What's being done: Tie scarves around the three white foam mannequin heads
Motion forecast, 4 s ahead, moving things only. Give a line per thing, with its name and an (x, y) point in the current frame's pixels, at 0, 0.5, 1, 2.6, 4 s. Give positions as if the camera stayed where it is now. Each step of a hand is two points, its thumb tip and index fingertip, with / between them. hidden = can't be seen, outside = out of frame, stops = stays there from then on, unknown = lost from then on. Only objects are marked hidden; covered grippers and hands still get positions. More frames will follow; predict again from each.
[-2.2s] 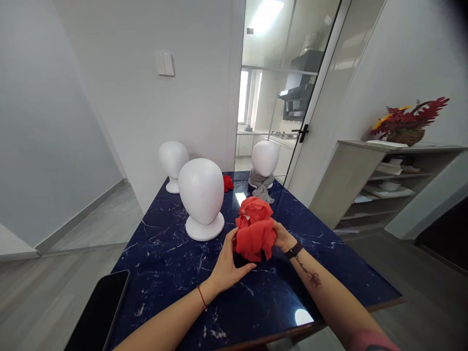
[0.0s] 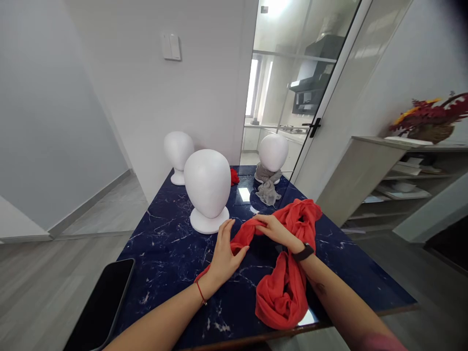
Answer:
coral red scarf: (287, 258) (281, 266) (293, 258) (260, 275) (269, 225)
left hand: (245, 246)/(237, 221) (224, 231)/(230, 230) (162, 239)/(171, 234) (242, 277)/(255, 287) (220, 241)/(228, 247)
right hand: (254, 226)/(248, 226) (278, 252)/(257, 247) (307, 222)/(299, 219) (264, 226)/(254, 224) (288, 223)/(276, 220)

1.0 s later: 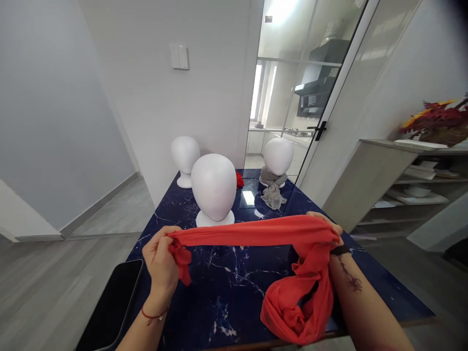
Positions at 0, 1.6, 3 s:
coral red scarf: (300, 263) (267, 280) (275, 230)
left hand: (171, 240)/(180, 236) (249, 281)/(261, 292) (227, 244)/(235, 251)
right hand: (314, 228)/(305, 224) (270, 230)/(260, 228) (294, 228)/(282, 224)

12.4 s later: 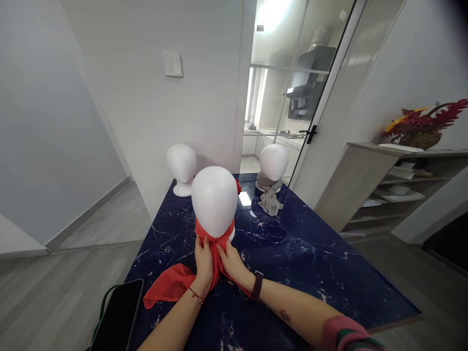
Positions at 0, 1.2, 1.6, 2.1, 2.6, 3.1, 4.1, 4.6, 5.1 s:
coral red scarf: (213, 255) (220, 263) (221, 262) (225, 264) (229, 252) (226, 256) (219, 244) stops
left hand: (208, 235)/(207, 231) (223, 255)/(224, 258) (227, 262)/(225, 264) (225, 260)/(221, 265) (215, 259)/(220, 242) (212, 256)/(220, 247) (214, 253)/(217, 235) (221, 245)/(223, 238) (217, 246)/(220, 239)
right hand: (219, 244)/(217, 238) (216, 249)/(214, 256) (219, 252)/(212, 249) (227, 256)/(226, 254) (240, 263)/(234, 256) (228, 266)/(231, 269) (230, 235)/(224, 230) (229, 230)/(222, 230) (231, 231)/(234, 229)

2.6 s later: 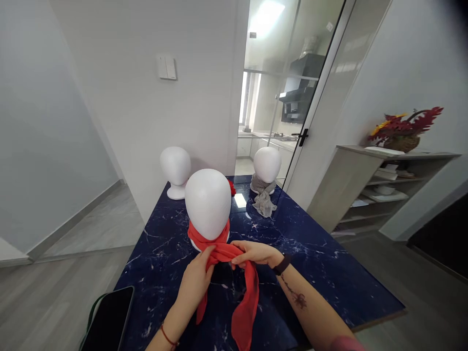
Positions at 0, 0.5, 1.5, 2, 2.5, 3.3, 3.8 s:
coral red scarf: (223, 255) (220, 259) (213, 248) (214, 246) (214, 246) (217, 244) (219, 243)
left hand: (209, 263)/(214, 245) (206, 260)/(214, 251) (208, 256)/(211, 238) (214, 249)/(217, 241) (211, 250)/(214, 242) (214, 251)/(213, 243) (215, 251)/(218, 243)
right hand: (233, 267)/(228, 259) (222, 270)/(225, 272) (224, 238)/(218, 234) (223, 233)/(216, 234) (225, 234)/(228, 232) (235, 230)/(235, 227) (240, 227)/(246, 229)

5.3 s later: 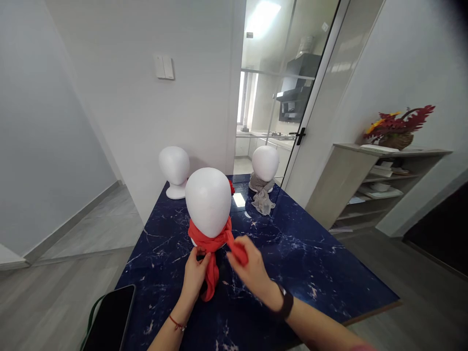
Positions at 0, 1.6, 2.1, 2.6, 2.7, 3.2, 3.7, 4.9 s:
white foam mannequin head: (208, 207) (208, 207) (208, 207) (208, 207) (208, 209) (224, 203) (309, 194) hidden
coral red scarf: (213, 250) (216, 263) (218, 268) (217, 267) (217, 269) (234, 269) (310, 245) hidden
right hand: (230, 256)/(228, 247) (226, 244)/(231, 250) (227, 250)/(226, 251) (234, 225)/(230, 224) (231, 227)/(227, 228) (239, 229)/(238, 227) (315, 221)/(316, 222) unknown

